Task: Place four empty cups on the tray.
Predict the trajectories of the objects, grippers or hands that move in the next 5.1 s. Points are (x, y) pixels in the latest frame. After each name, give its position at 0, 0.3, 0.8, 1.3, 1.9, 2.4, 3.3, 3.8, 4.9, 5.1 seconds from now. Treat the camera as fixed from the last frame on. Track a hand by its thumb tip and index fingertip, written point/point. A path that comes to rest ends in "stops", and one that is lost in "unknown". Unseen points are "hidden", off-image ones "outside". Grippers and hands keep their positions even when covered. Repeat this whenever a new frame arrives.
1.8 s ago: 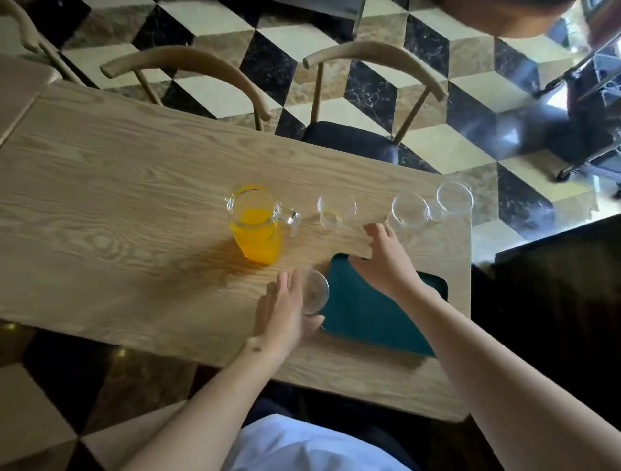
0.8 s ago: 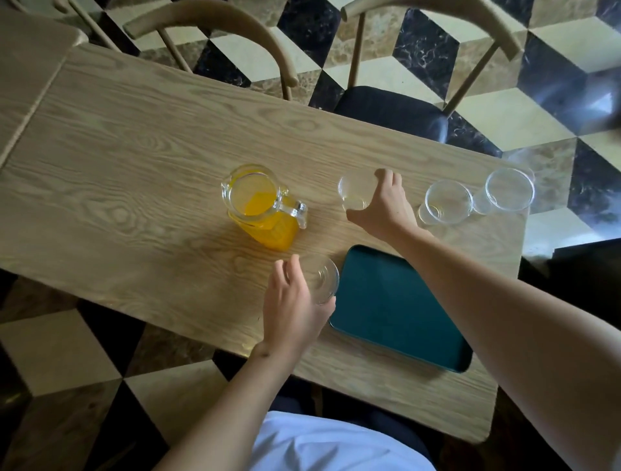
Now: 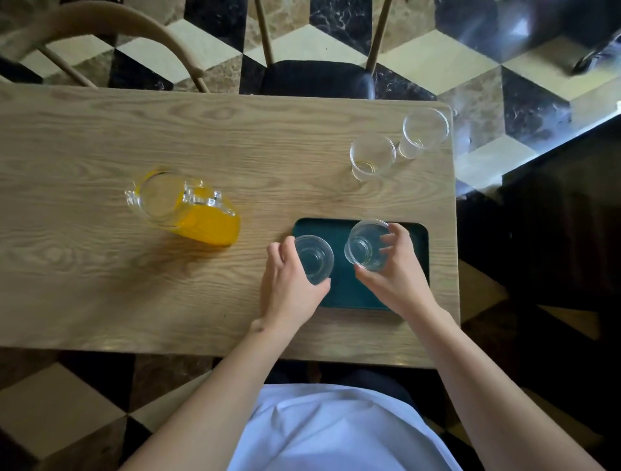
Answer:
clear plastic cup: (312, 259) (321, 240) (317, 245) (317, 236) (329, 233) stops
clear plastic cup: (369, 245) (363, 268) (363, 251) (369, 238) (398, 239) stops
clear plastic cup: (371, 157) (371, 157) (371, 157) (371, 157) (371, 157) (371, 157) (379, 154) (378, 134) (314, 290) (322, 288)
clear plastic cup: (422, 132) (422, 132) (422, 132) (422, 132) (422, 132) (422, 132) (423, 126) (434, 119) (408, 304) (407, 298)
left hand: (328, 281)/(291, 239) (331, 263)/(304, 215) (325, 269)/(304, 220) (326, 261)/(302, 210) (340, 257)/(315, 207) (352, 191)/(312, 148) (383, 179)/(369, 130) (384, 161)/(367, 100) (329, 316)/(296, 260) (335, 315)/(303, 259)
right hand: (356, 266)/(385, 224) (354, 292)/(378, 246) (355, 274)/(380, 230) (362, 258)/(387, 215) (388, 261)/(417, 220) (406, 225)/(448, 184) (405, 155)/(428, 104) (417, 146)/(451, 91) (384, 321)/(427, 276) (382, 315)/(425, 270)

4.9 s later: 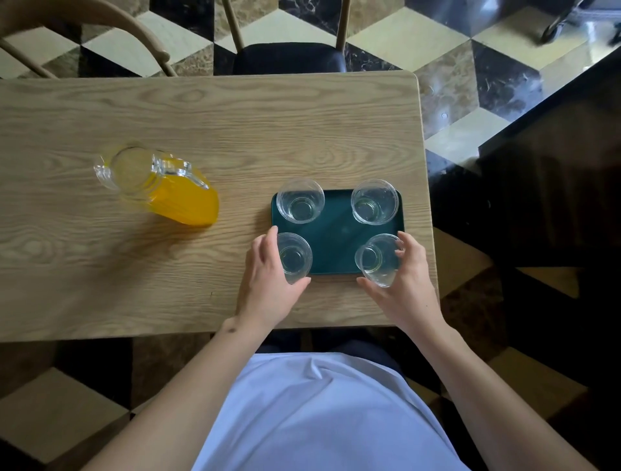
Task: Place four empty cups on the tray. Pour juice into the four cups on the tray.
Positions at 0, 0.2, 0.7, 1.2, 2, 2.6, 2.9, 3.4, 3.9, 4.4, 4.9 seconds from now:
glass pitcher with handle: (162, 185) (162, 185) (162, 185) (162, 185) (162, 185) (162, 185) (162, 185) (162, 185) (156, 188) (138, 176) (215, 138)
left hand: (307, 279)/(271, 228) (314, 278)/(279, 227) (316, 275)/(275, 224) (318, 272)/(277, 223) (294, 225)/(267, 199) (265, 205)/(273, 199) (272, 203)/(289, 201) (200, 234)/(196, 227) (183, 215)/(149, 197) (144, 194)/(143, 177) (100, 146)/(205, 131)
right hand: (360, 279)/(397, 233) (359, 274)/(396, 228) (358, 271)/(396, 227) (356, 269)/(392, 224) (357, 241)/(381, 206) (311, 205)/(313, 193) (311, 208)/(318, 194) (264, 200)/(278, 169) (177, 189)/(195, 185) (156, 174)/(160, 166) (259, 143)/(290, 145)

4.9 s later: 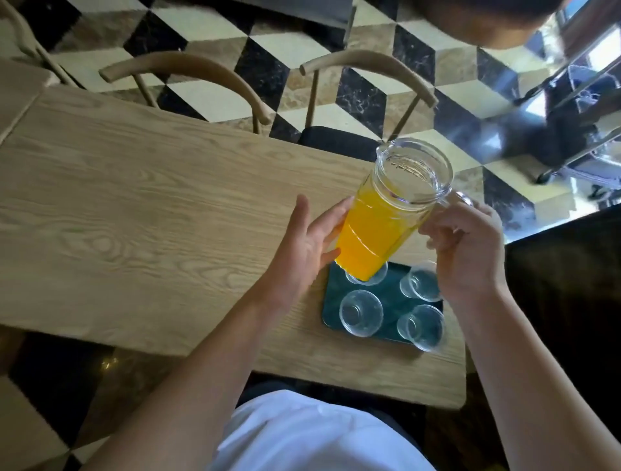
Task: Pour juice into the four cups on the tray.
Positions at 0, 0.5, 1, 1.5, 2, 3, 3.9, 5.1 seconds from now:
glass pitcher with handle: (388, 212) (584, 353) (527, 401) (489, 402) (489, 413) (495, 410) (499, 404) (497, 398)
left hand: (306, 196)/(360, 200) (525, 324)/(523, 308) (467, 371)/(469, 354) (417, 360)/(449, 362) (416, 372)/(446, 374) (430, 372)/(454, 371) (441, 380)/(466, 374) (434, 375)/(456, 370)
right hand: (429, 225)/(450, 232) outside (555, 402)/(582, 425) (497, 366)/(513, 394) (483, 363)/(495, 386) (470, 345)/(482, 359) (466, 339)/(480, 358) (460, 333)/(478, 349)

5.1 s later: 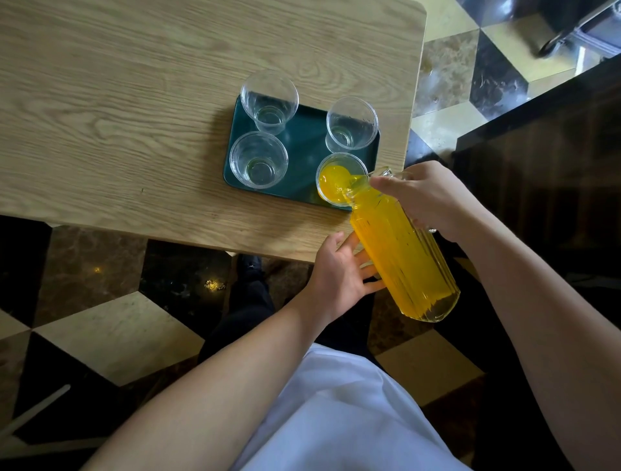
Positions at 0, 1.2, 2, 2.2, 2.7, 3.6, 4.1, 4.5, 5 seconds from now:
glass pitcher with handle: (403, 248) (413, 220) (412, 235) (411, 235) (410, 222) (425, 180) stops
left hand: (344, 233)/(372, 229) (367, 213)/(385, 211) (358, 233)/(378, 219) (357, 234)/(376, 220) (363, 221)/(376, 210) (374, 180)/(372, 179) (377, 183)/(374, 186) stops
right hand: (369, 175)/(391, 197) (402, 152)/(434, 172) (373, 169)/(402, 187) (370, 170)/(396, 190) (393, 158)/(409, 186) (393, 109)/(409, 133) (385, 114)/(422, 125) (384, 113)/(421, 121) (384, 111)/(416, 122)

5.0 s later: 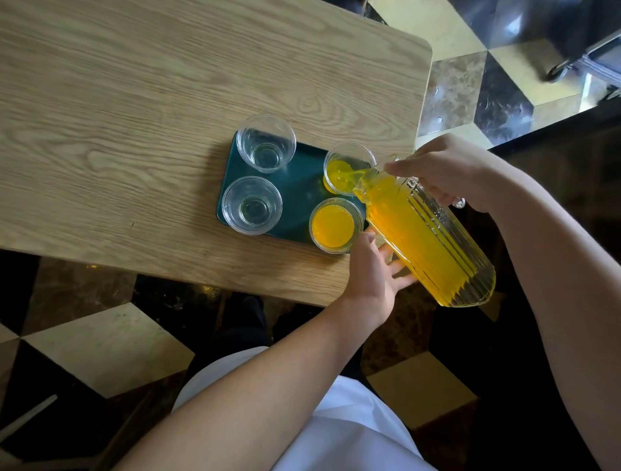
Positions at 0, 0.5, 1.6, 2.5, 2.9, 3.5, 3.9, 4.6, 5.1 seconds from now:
glass pitcher with handle: (427, 238) (429, 238) (426, 236) (414, 236) (380, 226) (351, 207) stops
left hand: (377, 235)/(372, 233) (378, 234)/(372, 232) (378, 233)/(372, 231) (362, 236)/(373, 215) (328, 223)/(334, 212) (302, 212)/(307, 204) (299, 208)/(306, 207) (295, 206)/(305, 203) (297, 206)/(308, 202)
right hand: (384, 165)/(416, 177) (382, 164)/(409, 178) (382, 164)/(419, 175) (385, 160)/(415, 177) (339, 143)/(393, 157) (293, 128)/(338, 130) (286, 132)/(323, 136) (281, 129)/(318, 129) (279, 128)/(315, 130)

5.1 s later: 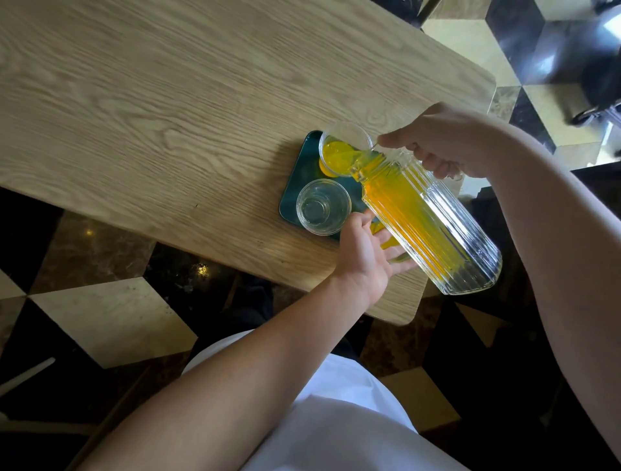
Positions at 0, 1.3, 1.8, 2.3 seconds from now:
glass pitcher with handle: (429, 222) (430, 227) (416, 245) (405, 267)
left hand: (373, 216)/(374, 212) (378, 219)/(371, 218) (363, 240)/(362, 233) (353, 264)/(355, 255)
right hand: (374, 141)/(410, 149) (381, 145)/(430, 157) (374, 167)/(422, 184) (352, 195)/(392, 202)

